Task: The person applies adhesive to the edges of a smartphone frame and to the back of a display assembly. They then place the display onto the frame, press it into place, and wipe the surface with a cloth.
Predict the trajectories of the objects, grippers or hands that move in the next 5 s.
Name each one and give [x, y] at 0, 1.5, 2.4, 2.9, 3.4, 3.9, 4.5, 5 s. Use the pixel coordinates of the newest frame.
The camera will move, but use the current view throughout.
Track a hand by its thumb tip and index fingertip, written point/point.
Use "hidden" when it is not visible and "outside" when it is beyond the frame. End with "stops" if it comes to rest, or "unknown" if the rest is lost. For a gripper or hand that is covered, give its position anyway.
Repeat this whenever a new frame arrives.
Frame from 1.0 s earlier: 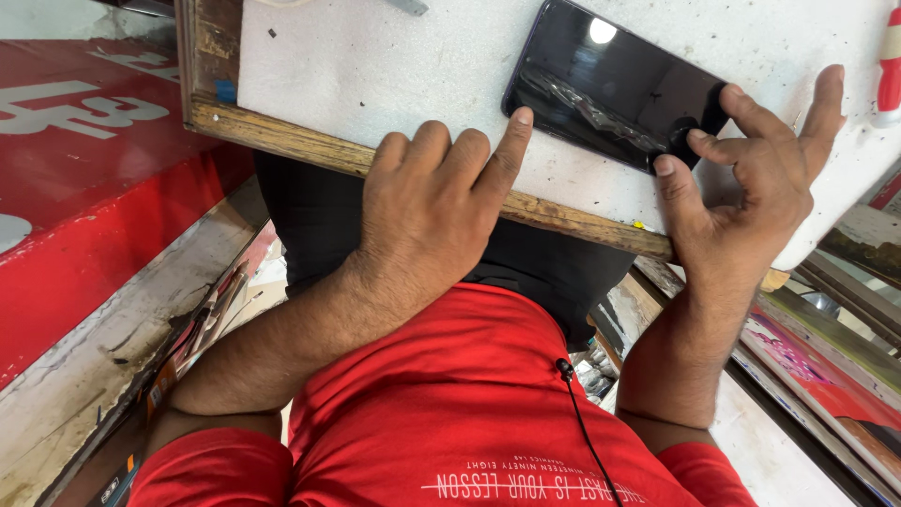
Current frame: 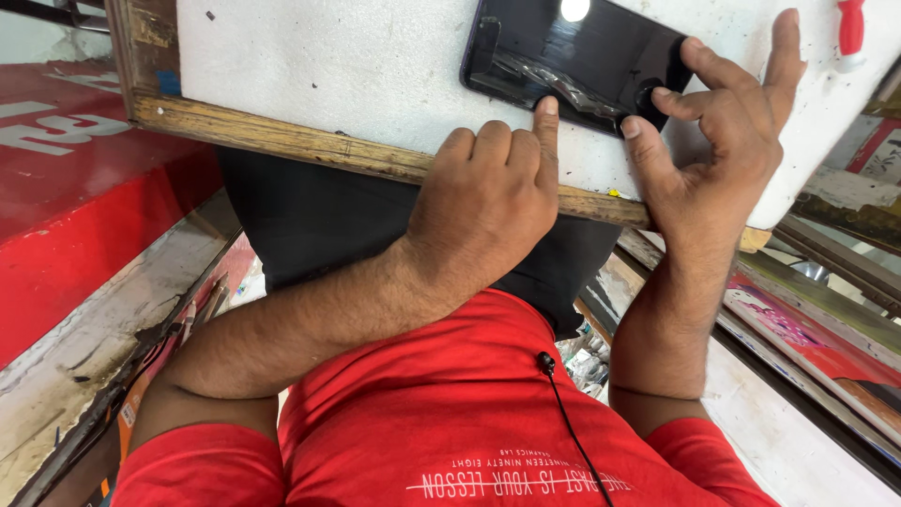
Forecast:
black smartphone with purple frame: [574, 59] [566, 139] [584, 144] [592, 143] [586, 130] [566, 119] [692, 85] [660, 88]
left hand: [520, 144]/[547, 107] [481, 87]/[447, 75] [562, 166]/[571, 114] [585, 129]/[592, 98] [537, 135]/[535, 69] [560, 136]/[551, 108] [716, 132]/[704, 63] [734, 31]/outside
right hand: [625, 121]/[662, 117] [591, 162]/[619, 143] [598, 160]/[622, 138] [600, 151]/[622, 128] [610, 139]/[629, 118] [634, 177]/[618, 128] [739, 87]/[745, 33] [771, 36]/outside

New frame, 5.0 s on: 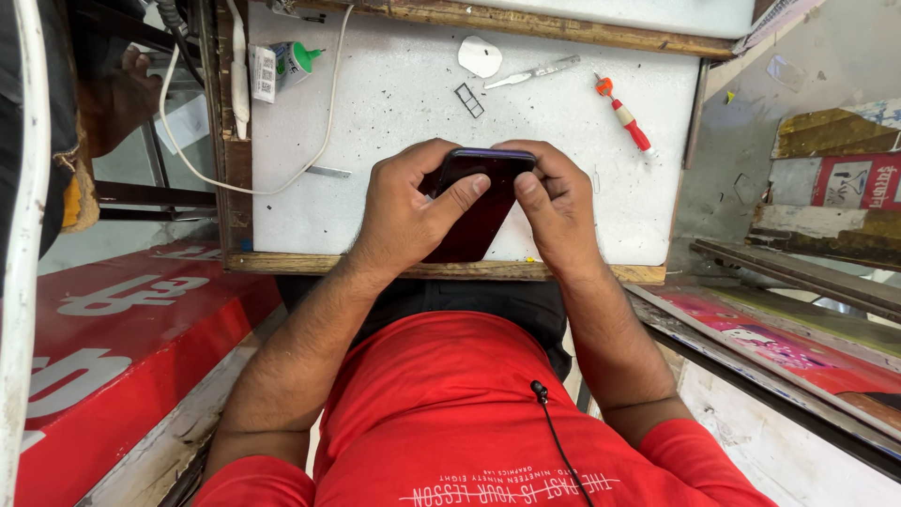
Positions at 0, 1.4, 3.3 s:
black smartphone with purple frame: [477, 204] [511, 209] [451, 159]
left hand: [486, 181]/[478, 168] [506, 221]/[492, 207] [456, 138]/[446, 132]
right hand: [513, 176]/[503, 158] [519, 212]/[530, 180] unknown

